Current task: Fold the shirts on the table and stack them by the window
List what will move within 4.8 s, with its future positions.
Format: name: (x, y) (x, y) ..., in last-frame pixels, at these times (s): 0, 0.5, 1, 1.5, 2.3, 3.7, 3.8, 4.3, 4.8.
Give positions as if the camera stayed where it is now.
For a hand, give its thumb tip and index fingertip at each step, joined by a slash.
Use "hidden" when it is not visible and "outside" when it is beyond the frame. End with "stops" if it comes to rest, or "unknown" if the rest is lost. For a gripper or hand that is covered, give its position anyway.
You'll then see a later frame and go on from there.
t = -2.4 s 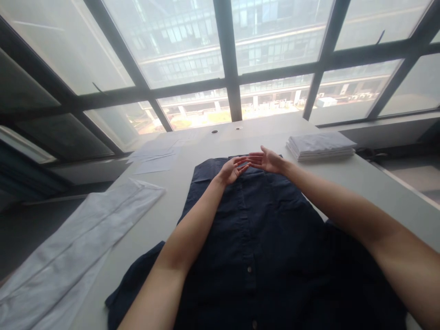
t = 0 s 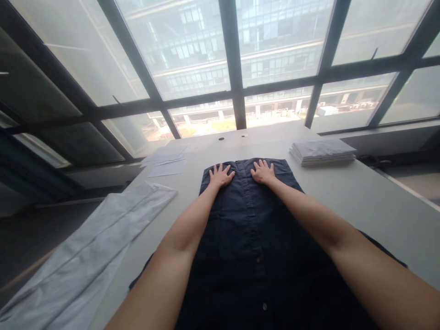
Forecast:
left hand: (235, 172)/(230, 166) (234, 170)/(224, 163) (235, 189)/(232, 180) (230, 186)/(228, 178) (237, 215)/(234, 201) (236, 217)/(234, 203) unknown
right hand: (251, 170)/(254, 163) (256, 185)/(255, 175) (280, 225)/(276, 208) (274, 215)/(272, 199) (281, 201)/(279, 189) (283, 203)/(280, 193) stops

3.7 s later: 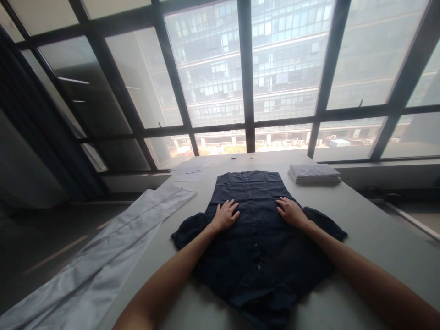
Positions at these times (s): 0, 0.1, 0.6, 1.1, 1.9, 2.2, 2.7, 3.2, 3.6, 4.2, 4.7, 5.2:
right hand: (277, 207)/(276, 200) (277, 207)/(276, 200) (277, 207)/(276, 200) (277, 207)/(276, 200) (295, 192)/(278, 191) (308, 189)/(293, 184) (294, 192)/(281, 194) (306, 191)/(294, 190) (304, 192)/(295, 191) (300, 192)/(294, 190) stops

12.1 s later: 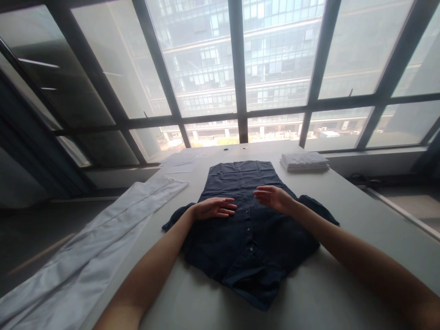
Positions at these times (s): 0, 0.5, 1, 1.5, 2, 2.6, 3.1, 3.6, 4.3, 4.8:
left hand: (227, 202)/(235, 201) (226, 201)/(235, 201) (226, 201)/(234, 200) (251, 220)/(259, 216) (228, 207)/(231, 204) (244, 238)/(246, 218) unknown
right hand: (264, 189)/(259, 189) (271, 205)/(269, 204) (278, 207)/(270, 211) (281, 203)/(276, 210) (283, 205)/(278, 207) (275, 211)/(266, 212) (287, 199)/(285, 200) (287, 200)/(285, 202) (286, 201)/(286, 202) (289, 200)/(288, 197)

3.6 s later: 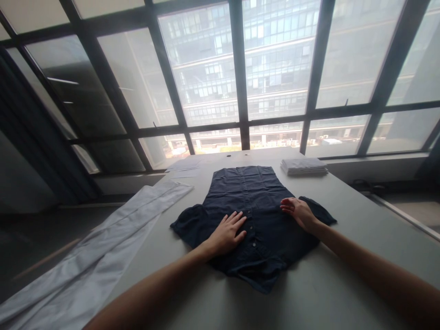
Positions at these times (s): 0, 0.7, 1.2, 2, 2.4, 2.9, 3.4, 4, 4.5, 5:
right hand: (287, 199)/(285, 202) (286, 200)/(286, 202) (289, 200)/(288, 197) (286, 201)/(283, 200) (280, 205)/(273, 204) (291, 197)/(287, 196) (292, 199)/(288, 194) (295, 199)/(294, 193) (290, 200)/(285, 197) (285, 202)/(279, 199)

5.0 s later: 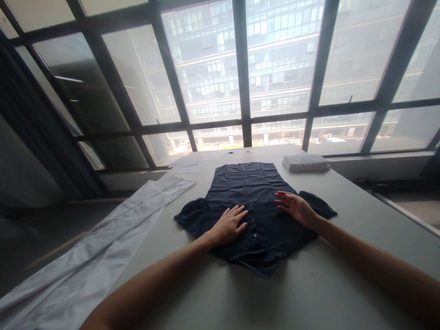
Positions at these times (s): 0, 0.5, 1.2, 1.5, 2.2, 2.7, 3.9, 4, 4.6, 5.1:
right hand: (286, 195)/(280, 193) (286, 195)/(283, 191) (322, 186)/(319, 186) (310, 186)/(305, 184) (281, 217)/(270, 215) (274, 218)/(266, 219) (274, 218)/(267, 215) (274, 218)/(267, 215) (291, 199)/(286, 192) (305, 193)/(313, 200)

